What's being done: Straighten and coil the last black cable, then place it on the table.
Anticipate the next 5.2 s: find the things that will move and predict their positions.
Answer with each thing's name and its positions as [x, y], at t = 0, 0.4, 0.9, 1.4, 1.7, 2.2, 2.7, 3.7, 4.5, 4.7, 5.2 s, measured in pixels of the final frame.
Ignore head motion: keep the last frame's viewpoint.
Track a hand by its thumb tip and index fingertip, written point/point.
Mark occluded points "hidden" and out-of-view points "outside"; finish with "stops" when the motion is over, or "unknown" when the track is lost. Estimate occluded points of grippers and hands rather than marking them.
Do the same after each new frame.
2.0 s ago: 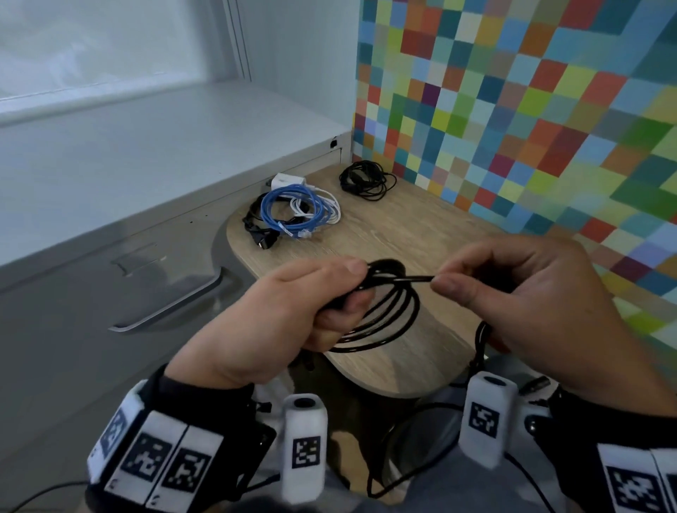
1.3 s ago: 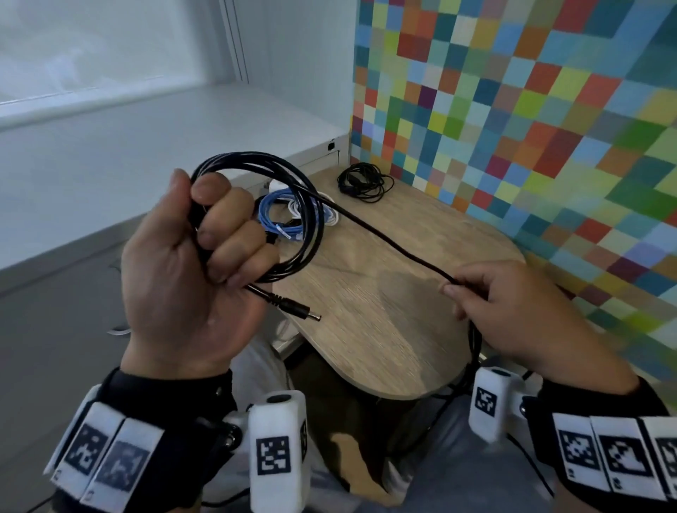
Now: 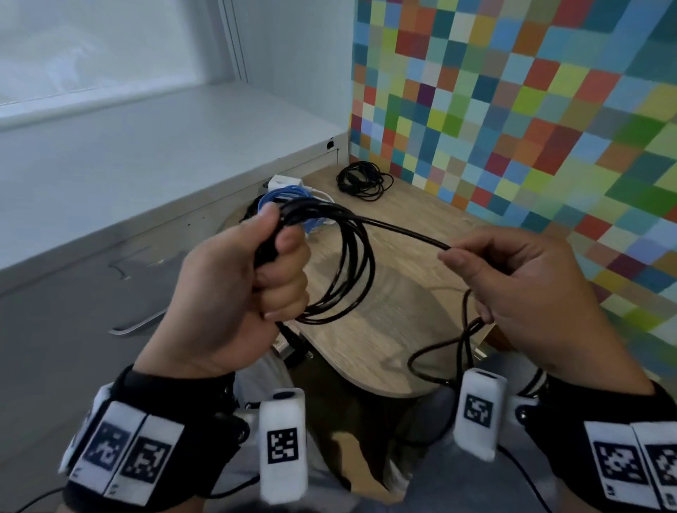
thick black cable with barrel plug: [349, 249] [337, 221] [360, 221] [369, 243] [376, 310] [331, 251] [358, 278] [369, 257] [341, 223] [343, 233] [300, 233]
left hand: [274, 209]/[279, 251] [272, 199]/[291, 222] [370, 244]/[388, 260] [376, 248]/[367, 280] [372, 293]/[351, 332] [295, 216]/[296, 252] [326, 226]/[323, 259] [359, 234]/[361, 263] [309, 216]/[313, 248] [314, 215]/[313, 252] [263, 198]/[280, 227]
right hand: [448, 252]/[445, 259] [433, 264]/[423, 279] [362, 299]/[368, 320] [356, 328]/[358, 309] [409, 319]/[403, 297] [409, 292]/[388, 278] [420, 258]/[395, 268] [397, 308]/[393, 316] [529, 219]/[517, 232] [486, 224]/[474, 242] [525, 236]/[532, 202]

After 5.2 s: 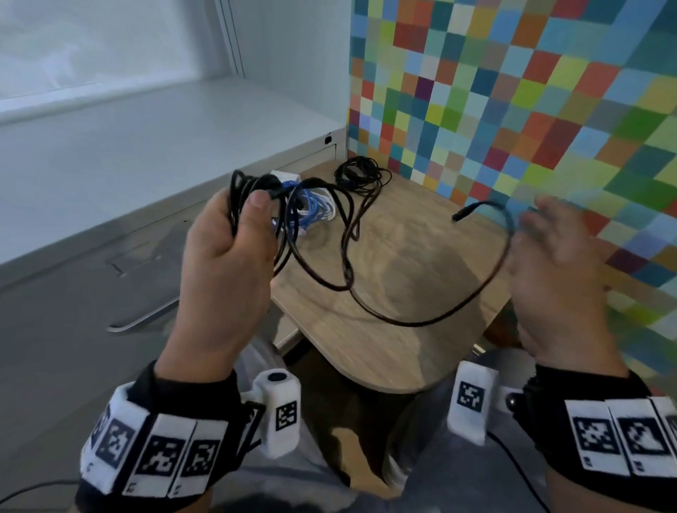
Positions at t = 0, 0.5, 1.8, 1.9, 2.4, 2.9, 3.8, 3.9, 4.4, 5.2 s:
thick black cable with barrel plug: [296, 227] [318, 222] [343, 234] [344, 235] [307, 236] [301, 230] [316, 235] [319, 239] [319, 246] [326, 251]
left hand: [258, 192]/[275, 222] [282, 194]/[295, 228] [289, 209]/[300, 239] [287, 206]/[303, 236] [201, 193]/[205, 225] [242, 192]/[258, 225] [289, 203]/[312, 223] [295, 205]/[317, 220] [298, 208]/[313, 218] [306, 206]/[324, 226]
right hand: [524, 231]/[531, 196] [335, 326]/[372, 196] [382, 275]/[382, 218] [404, 251]/[396, 222] [507, 261]/[510, 205] [355, 342]/[338, 249] [407, 266]/[378, 262] [395, 275]/[382, 277] [403, 265]/[398, 259] [412, 263]/[420, 248]

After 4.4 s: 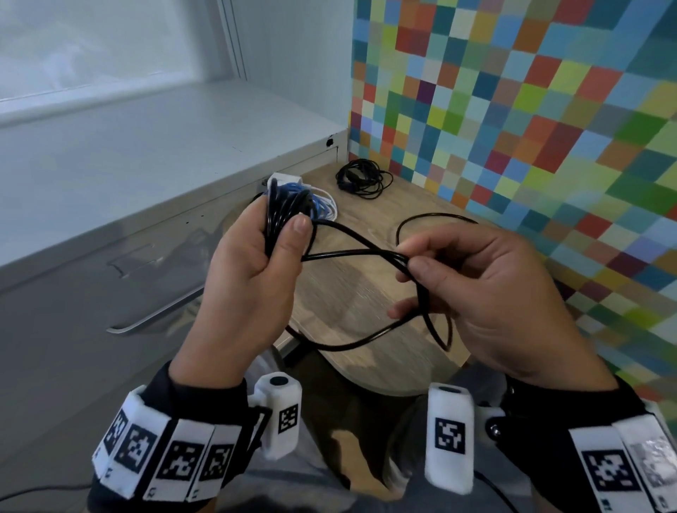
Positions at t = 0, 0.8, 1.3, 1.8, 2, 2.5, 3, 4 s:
thick black cable with barrel plug: [323, 249] [330, 253] [317, 234] [258, 210] [269, 211] [291, 225] [349, 254] [269, 237]
left hand: [302, 211]/[317, 221] [311, 209]/[328, 229] [285, 197]/[302, 219] [154, 169]/[174, 193] [181, 175]/[193, 208] [236, 190]/[257, 208] [331, 234]/[332, 261] [229, 185]/[231, 200]
right hand: [407, 268]/[402, 262] [415, 266]/[424, 251] [377, 295]/[382, 287] [518, 228]/[528, 234] [422, 276]/[422, 264] [377, 275]/[366, 297] [432, 236]/[395, 240] [458, 262]/[460, 237]

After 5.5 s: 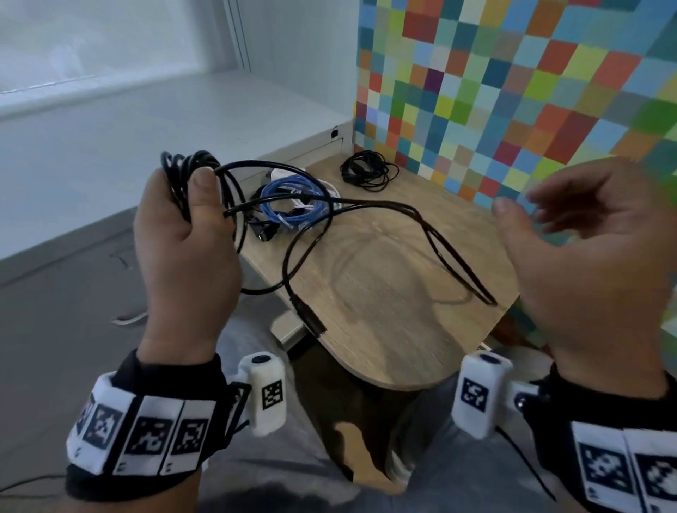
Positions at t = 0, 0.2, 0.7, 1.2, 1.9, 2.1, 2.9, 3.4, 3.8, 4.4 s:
thick black cable with barrel plug: [275, 212] [283, 212] [282, 210] [274, 210] [238, 199] [308, 216] [351, 240] [326, 204] [371, 233] [385, 301]
left hand: [200, 162]/[221, 185] [244, 170]/[253, 192] [216, 176]/[229, 205] [211, 182]/[226, 211] [204, 181]/[212, 215] [278, 195]/[296, 224] [286, 210]/[287, 250] [325, 215]/[330, 252] [372, 244]/[375, 276] [364, 248]/[373, 308]
right hand: [493, 200]/[525, 195] [389, 233]/[385, 218] [518, 213]/[500, 231] [615, 221]/[614, 201] [532, 228]/[526, 221] [477, 209]/[485, 162] [490, 219]/[495, 221] [390, 300]/[387, 305] [371, 309]/[359, 305] [381, 326]/[367, 269]

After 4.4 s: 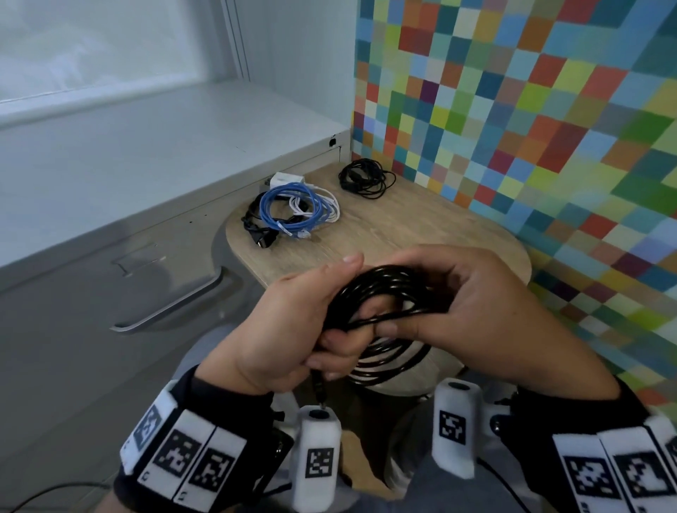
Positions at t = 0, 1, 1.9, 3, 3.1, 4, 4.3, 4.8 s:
thick black cable with barrel plug: [383, 307] [301, 216] [377, 311] [378, 281] [373, 277] [373, 274] [387, 288] [380, 271]
left hand: [362, 255]/[372, 314] [205, 187]/[235, 218] [359, 272]/[357, 324] [334, 224]/[349, 277] [326, 225]/[347, 273] [318, 213]/[346, 267] [332, 226]/[357, 278] [317, 209]/[342, 262]
right hand: [379, 332]/[365, 275] [505, 231]/[504, 231] [440, 276]/[435, 256] [363, 270]/[376, 283] [369, 257]/[383, 251] [383, 255]/[400, 232] [387, 289]/[407, 193] [401, 253]/[438, 254]

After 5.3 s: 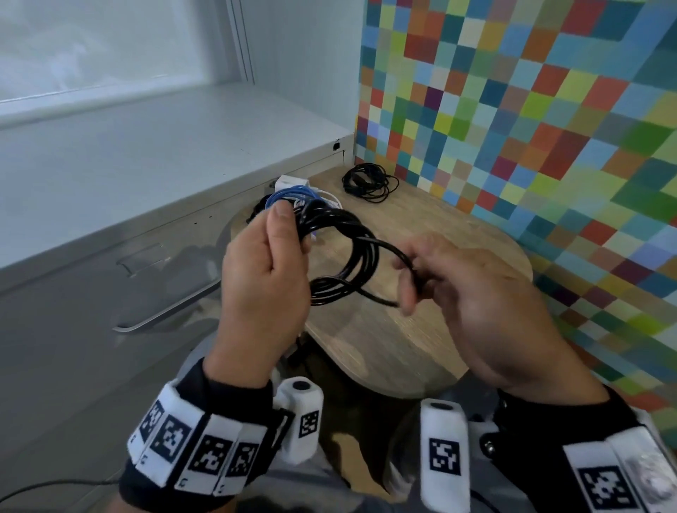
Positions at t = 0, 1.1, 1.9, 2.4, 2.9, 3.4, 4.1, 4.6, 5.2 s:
thick black cable with barrel plug: [349, 254] [332, 244] [383, 254] [381, 255] [356, 237] [329, 241] [325, 215] [343, 209] [376, 217]
left hand: [283, 200]/[307, 255] [253, 191]/[274, 233] [307, 204]/[327, 249] [316, 209]/[336, 258] [287, 198]/[302, 246] [239, 195]/[265, 233] [217, 184]/[266, 220] [232, 194]/[294, 229] [284, 201]/[323, 247]
right hand: [416, 239]/[396, 301] [525, 219]/[510, 209] [430, 271]/[386, 227] [375, 263]/[376, 241] [397, 259]/[408, 257] [442, 251]/[433, 248] [474, 239]/[465, 227] [367, 272]/[347, 248] [371, 262]/[364, 239]

